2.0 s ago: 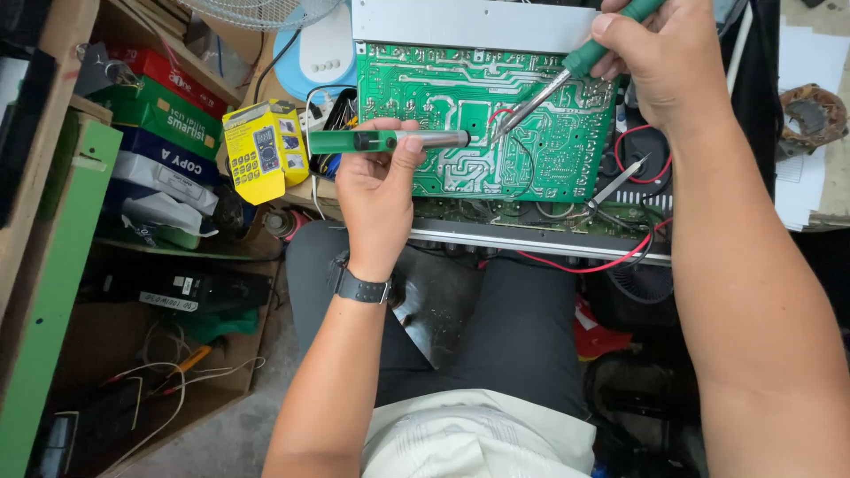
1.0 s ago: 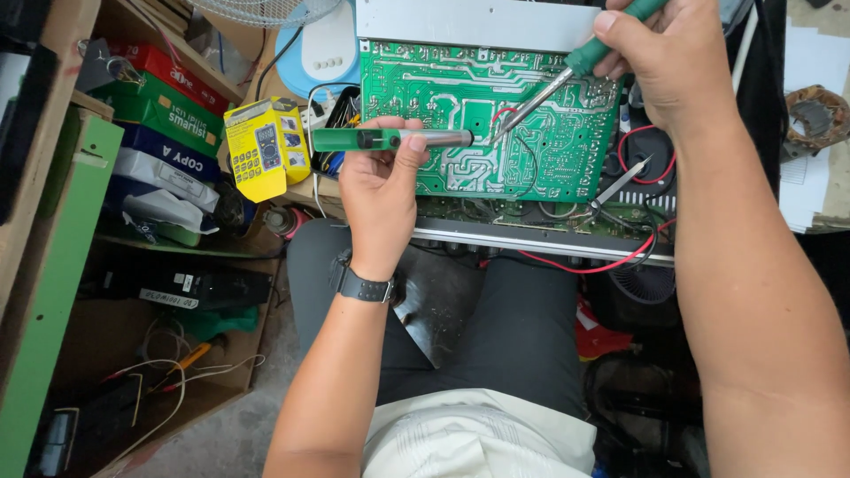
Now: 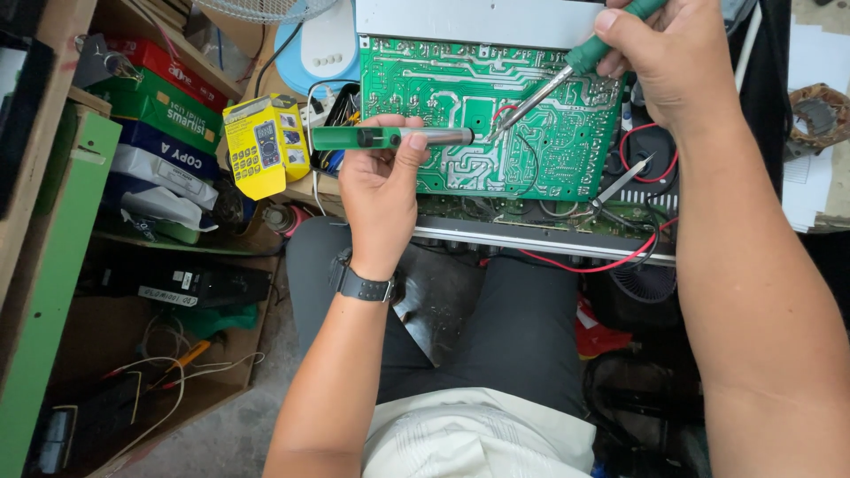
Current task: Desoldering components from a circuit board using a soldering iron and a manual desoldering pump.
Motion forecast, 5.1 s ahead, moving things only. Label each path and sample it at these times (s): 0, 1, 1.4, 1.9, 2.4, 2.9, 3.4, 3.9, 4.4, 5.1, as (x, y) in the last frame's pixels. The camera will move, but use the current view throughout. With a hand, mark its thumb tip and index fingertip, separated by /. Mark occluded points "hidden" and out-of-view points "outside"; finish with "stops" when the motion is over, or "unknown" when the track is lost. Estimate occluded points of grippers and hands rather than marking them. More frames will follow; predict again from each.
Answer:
right hand: (599, 20)/(613, 9) (603, 17)/(615, 4) (597, 17)/outside (603, 13)/outside (598, 16)/(608, 13) (598, 19)/(606, 13) (603, 19)/(610, 20) (604, 17)/(605, 27) (602, 16)/(606, 23) (602, 19)/(609, 11)

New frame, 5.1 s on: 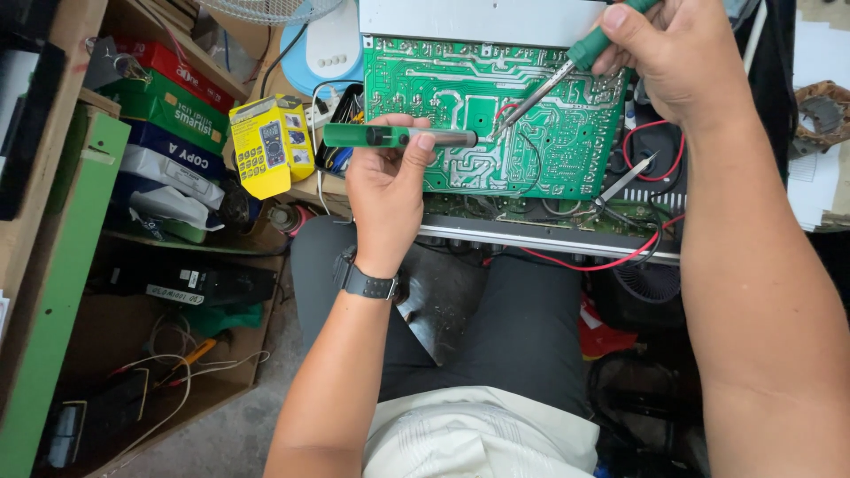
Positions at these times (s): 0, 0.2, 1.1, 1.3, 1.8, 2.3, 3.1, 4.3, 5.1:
right hand: (604, 16)/(611, 8) (605, 15)/(612, 8) (604, 12)/(608, 15) (605, 12)/(608, 15) (604, 12)/(610, 10) (605, 15)/(609, 8) (602, 17)/(608, 16) (603, 17)/(603, 25) (603, 16)/(609, 21)

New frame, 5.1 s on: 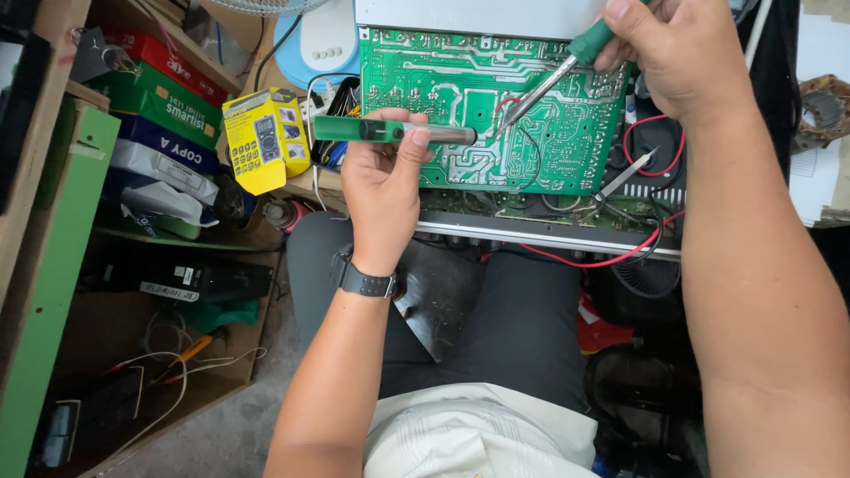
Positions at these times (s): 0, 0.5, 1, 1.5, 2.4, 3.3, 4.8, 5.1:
green-handled soldering iron: (590, 42) (587, 42) (575, 32) (569, 21) stops
left hand: (419, 132)/(410, 119) (419, 132)/(408, 120) (420, 130)/(412, 118) (412, 131)/(399, 114) (408, 132)/(389, 110) (413, 132)/(394, 109) stops
right hand: (606, 8)/(611, 13) (603, 8)/outside outside outside outside outside/(580, 1) outside outside/(584, 1)

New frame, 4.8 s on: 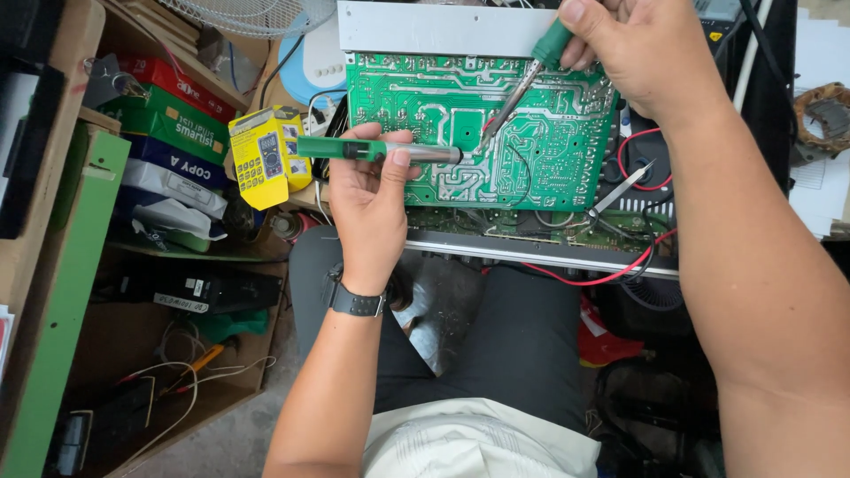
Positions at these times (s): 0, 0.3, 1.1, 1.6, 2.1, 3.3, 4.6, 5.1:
green and silver desoldering pump: (380, 150) (381, 150) (380, 150) (381, 151) (385, 150) (388, 150) (405, 169) (411, 168)
left hand: (398, 155)/(380, 131) (401, 153)/(380, 131) (402, 154)/(385, 138) (401, 156)/(384, 137) (405, 155)/(388, 138) (410, 154)/(397, 138) (426, 174)/(415, 150) (432, 172)/(425, 147)

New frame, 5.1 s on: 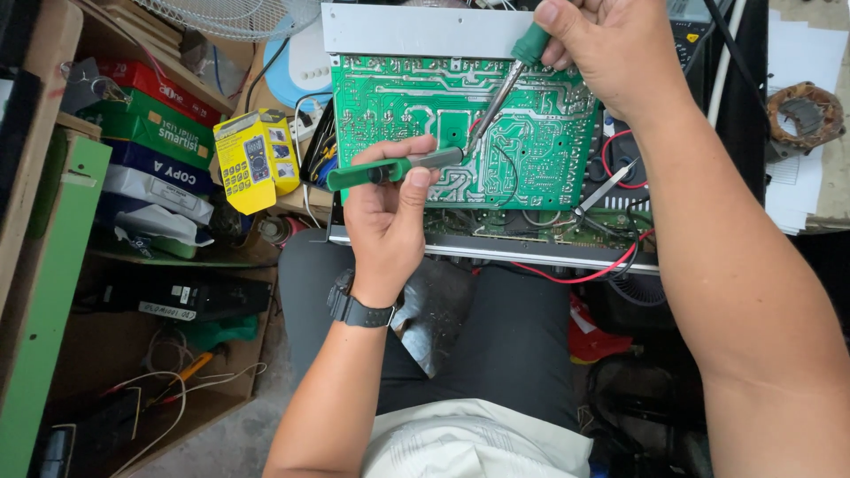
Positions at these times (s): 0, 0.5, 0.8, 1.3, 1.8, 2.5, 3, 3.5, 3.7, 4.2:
green and silver desoldering pump: (397, 169) (455, 201) (361, 157) (352, 127) (369, 113) (376, 116) (363, 110) (362, 130) stops
left hand: (418, 172)/(411, 147) (475, 202)/(471, 181) (359, 155)/(356, 128) (287, 102)/(366, 110) (277, 62)/(380, 148) (341, 86)/(383, 84) (390, 124)/(373, 87) (379, 138)/(376, 110) stops
right hand: (539, 9)/(548, 14) (540, 8)/(551, 14) (541, 6)/(549, 12) (543, 4)/outside (546, 6)/outside (546, 4)/outside (544, 7)/outside (552, 6)/(538, 15) (546, 8)/(541, 15) (540, 6)/outside

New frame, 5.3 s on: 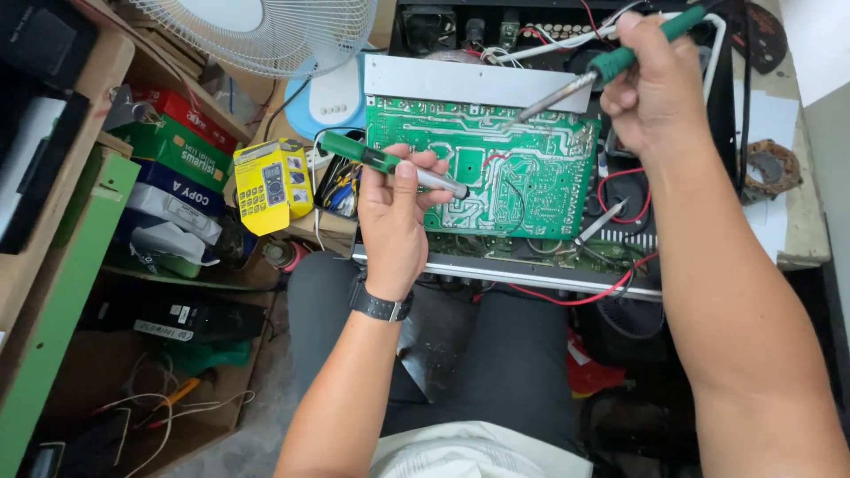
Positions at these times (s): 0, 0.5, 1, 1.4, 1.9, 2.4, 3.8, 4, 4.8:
green-handled soldering iron: (611, 64) (795, 106) (813, 323) (682, 233) (629, 117) (604, 135) (593, 139) stops
right hand: (620, 23)/(647, 52) (840, 97)/outside outside/(842, 331) (718, 238)/(733, 217) (652, 94)/(656, 95) (624, 116)/(635, 107) (611, 120)/(626, 112) stops

